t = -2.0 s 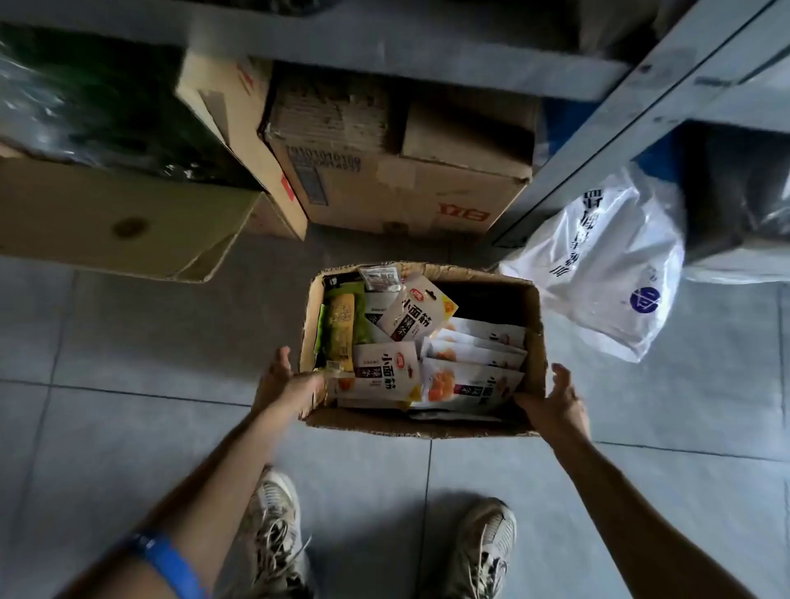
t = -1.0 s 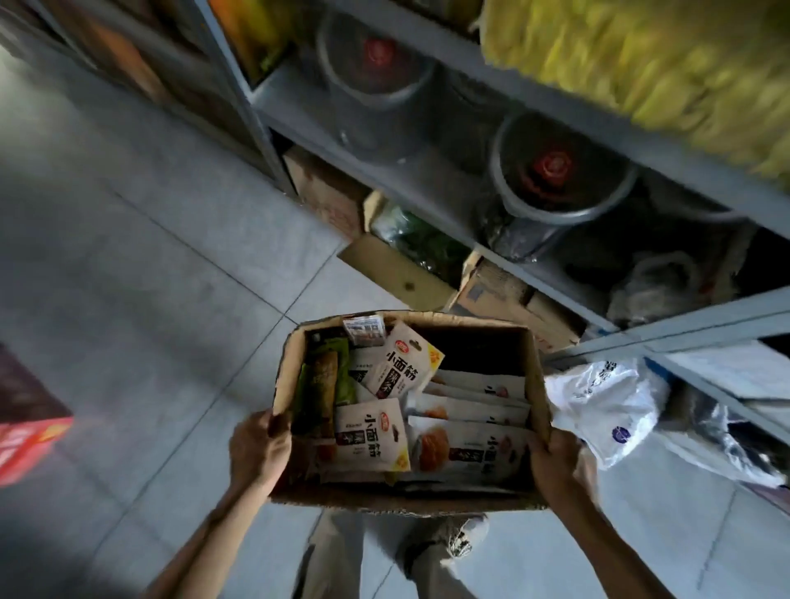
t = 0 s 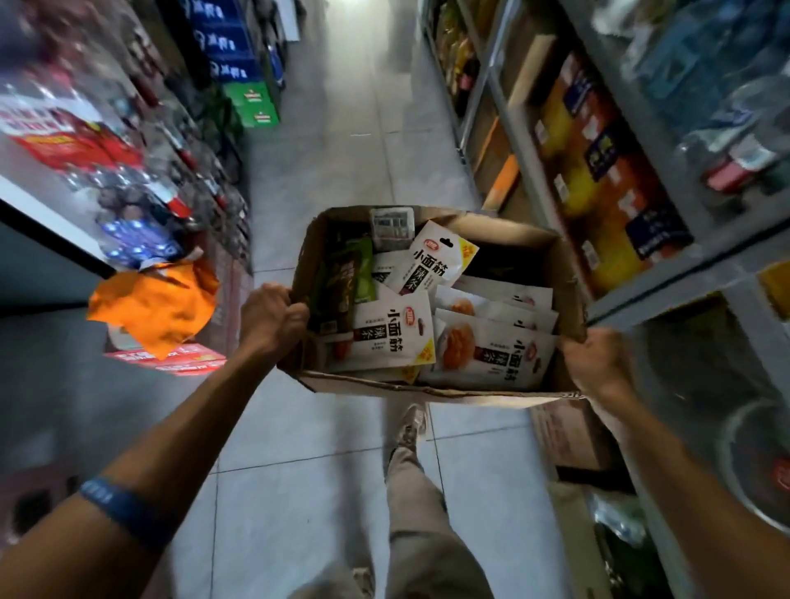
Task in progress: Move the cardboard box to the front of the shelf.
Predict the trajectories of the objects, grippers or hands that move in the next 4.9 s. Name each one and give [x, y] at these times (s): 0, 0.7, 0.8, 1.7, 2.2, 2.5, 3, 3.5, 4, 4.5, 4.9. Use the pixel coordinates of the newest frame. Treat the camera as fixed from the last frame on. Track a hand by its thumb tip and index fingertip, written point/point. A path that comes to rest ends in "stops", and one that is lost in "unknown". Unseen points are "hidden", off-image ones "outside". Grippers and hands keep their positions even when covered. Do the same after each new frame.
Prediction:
brown cardboard box: [434, 305] [391, 30] outside outside outside outside outside outside outside outside outside
stack of white snack bags: [491, 340] [431, 40] outside outside outside outside outside outside outside outside outside
stack of white snack bags: [380, 332] [355, 63] [358, 16] outside outside outside outside outside outside outside outside
stack of white snack bags: [430, 262] outside outside outside outside outside outside outside outside stops
left hand: [307, 303]/[298, 318] [305, 18]/[304, 29] outside outside outside outside outside outside outside outside outside
right hand: [554, 337]/[562, 358] [470, 35]/[477, 44] outside/[475, 9] outside outside outside outside outside outside outside outside

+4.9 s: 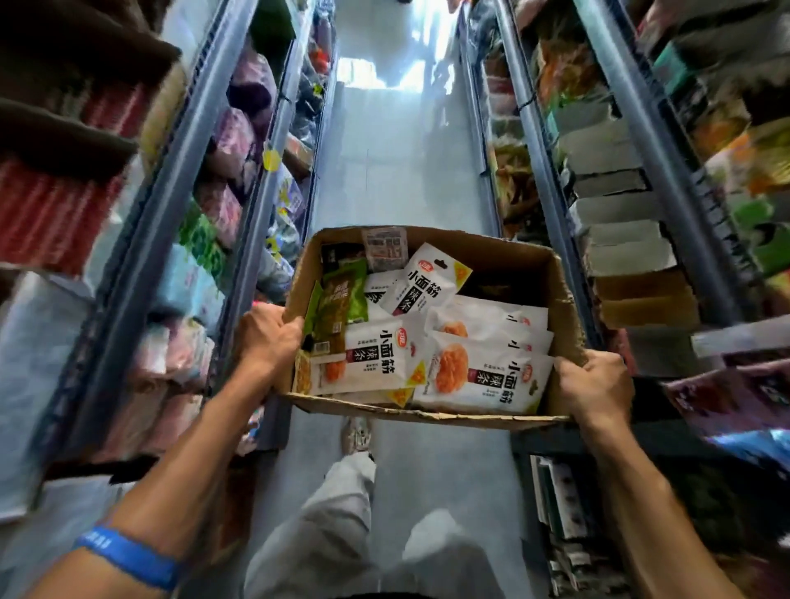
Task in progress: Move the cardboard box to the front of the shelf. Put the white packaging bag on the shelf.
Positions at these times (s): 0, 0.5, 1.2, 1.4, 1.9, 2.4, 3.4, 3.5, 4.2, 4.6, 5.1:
brown cardboard box: [432, 326] [498, 127] [511, 50] [510, 58] [476, 159] [463, 249] [462, 261] stops
stack of white snack bags: [485, 362] [534, 155] [527, 84] [512, 92] [465, 187] [453, 271] [455, 272] [455, 270] [458, 273] [472, 255] [504, 221]
stack of white snack bags: [365, 357] [448, 143] [474, 49] [479, 54] [457, 147] [449, 237] [451, 243] stops
stack of white snack bags: [423, 283] [502, 88] [530, 20] [530, 34] [500, 144] [480, 241] [476, 249] [476, 249] hidden hidden hidden
left hand: [306, 306]/[297, 330] [414, 110]/[402, 124] [462, 12]/[457, 18] [471, 19]/[467, 22] [463, 120]/[459, 122] [457, 215]/[452, 212] [447, 235]/[448, 238] [444, 238]/[449, 241] [478, 261]/[485, 265] [471, 251]/[480, 252] [497, 224]/[509, 227]
right hand: [553, 347]/[557, 369] [586, 157]/[584, 167] [559, 100]/[555, 109] [536, 118]/[527, 120] [475, 208]/[467, 205] [461, 289]/[452, 295] [470, 277]/[478, 288] [469, 271]/[479, 277] [457, 281]/[462, 283] [490, 246]/[491, 245] [495, 220]/[510, 226]

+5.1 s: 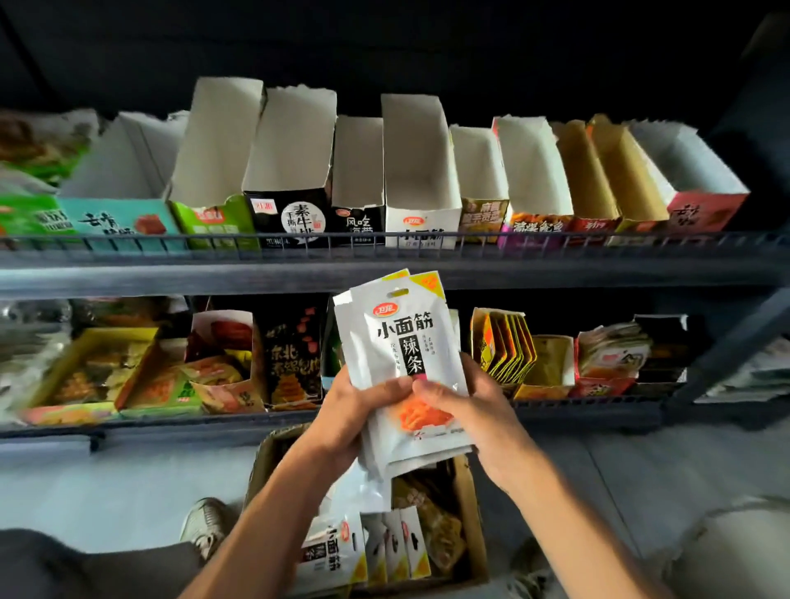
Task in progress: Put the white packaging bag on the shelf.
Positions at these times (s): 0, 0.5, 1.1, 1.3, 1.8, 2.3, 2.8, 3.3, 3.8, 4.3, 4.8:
stack of white snack bags: [402, 371] [410, 397] [421, 378] [401, 386] [394, 369] [435, 83] [442, 55] [408, 78] [415, 144] [413, 128] [413, 127]
left hand: [416, 391]/[413, 362] [396, 405]/[389, 381] [397, 388]/[384, 361] [373, 378]/[359, 355] [418, 379]/[388, 349] [419, 149]/[423, 101] [425, 104]/[426, 49] [389, 92]/[386, 53] [400, 118]/[395, 82] [413, 162]/[412, 162] [410, 216]/[399, 222]
right hand: [414, 394]/[421, 356] [427, 402]/[428, 381] [433, 385]/[437, 362] [439, 390]/[441, 370] [399, 406]/[404, 353] [440, 145]/[442, 89] [440, 110]/[451, 77] [418, 127]/[433, 99] [428, 136]/[440, 98] [417, 158]/[405, 139] [417, 152]/[409, 132]

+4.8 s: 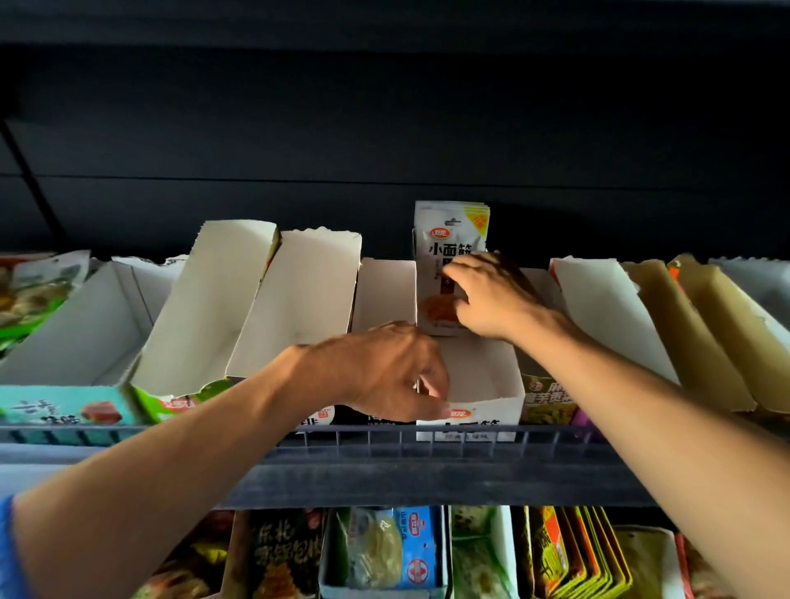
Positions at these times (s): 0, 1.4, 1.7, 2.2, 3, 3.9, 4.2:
stack of white snack bags: [449, 266] hidden hidden hidden [450, 285] [450, 285] hidden
stack of white snack bags: hidden outside outside outside outside outside [480, 240]
left hand: [452, 406]/[436, 404] outside outside outside outside outside/[408, 543] [519, 258]/[443, 224]
right hand: [455, 299]/[444, 272] outside outside outside outside outside/[458, 564] [497, 314]/[490, 240]

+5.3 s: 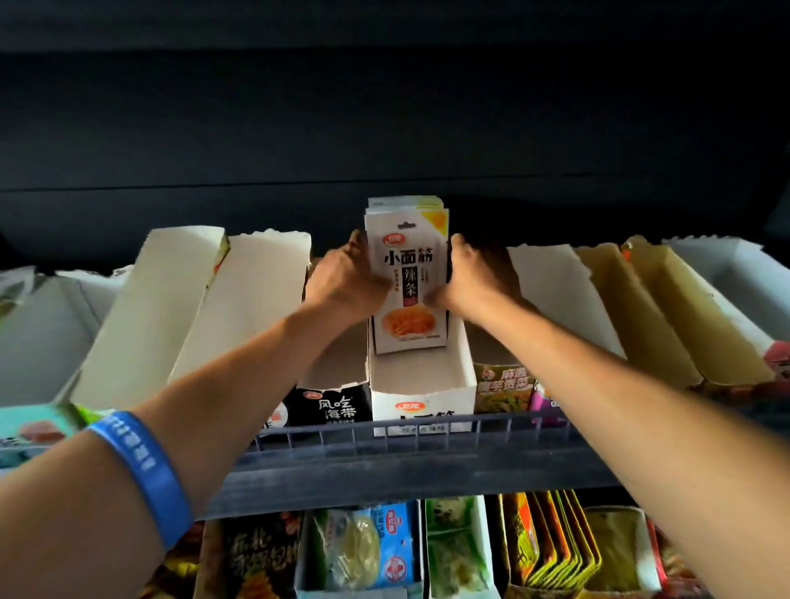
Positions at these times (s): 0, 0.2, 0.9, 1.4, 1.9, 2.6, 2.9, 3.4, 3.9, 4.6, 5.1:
stack of white snack bags: [409, 278] [409, 292] [403, 302] [403, 302] [403, 302] [403, 302] [403, 302] [403, 302] hidden hidden hidden
stack of white snack bags: outside outside outside outside outside outside outside outside [423, 236] [437, 260] [414, 300]
left hand: [381, 280]/[370, 244] [381, 285]/[372, 246] outside outside outside outside outside outside [420, 281]/[380, 253] [440, 319]/[394, 259] [409, 296]/[363, 235]
right hand: [433, 292]/[456, 234] [438, 285]/[460, 216] outside/[371, 585] outside outside outside outside outside [432, 335]/[429, 244] [451, 281]/[460, 247] [435, 282]/[451, 222]

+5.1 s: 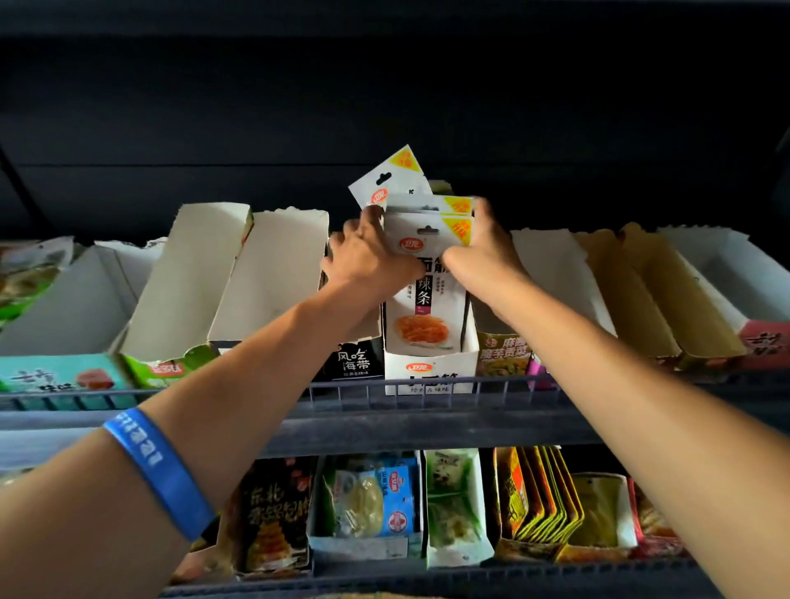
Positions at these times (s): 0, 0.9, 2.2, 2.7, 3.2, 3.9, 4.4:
stack of white snack bags: [423, 274] [425, 283] [423, 285] [424, 286] [426, 292] [424, 283] [424, 283]
narrow black display carton: [352, 333] [352, 333] [352, 333] [352, 333] [352, 333] [352, 333] [344, 295]
left hand: [419, 271]/[378, 215] [411, 292]/[391, 234] [414, 328]/[410, 324] [395, 187]/[383, 193] [382, 154]/[421, 188] [365, 377]/[381, 330] [341, 381]/[363, 354]
right hand: [443, 259]/[459, 205] [441, 266]/[467, 213] [445, 268]/[426, 275] [486, 173]/[476, 180] [472, 159]/[448, 188] [446, 371]/[426, 337] [500, 362]/[484, 338]

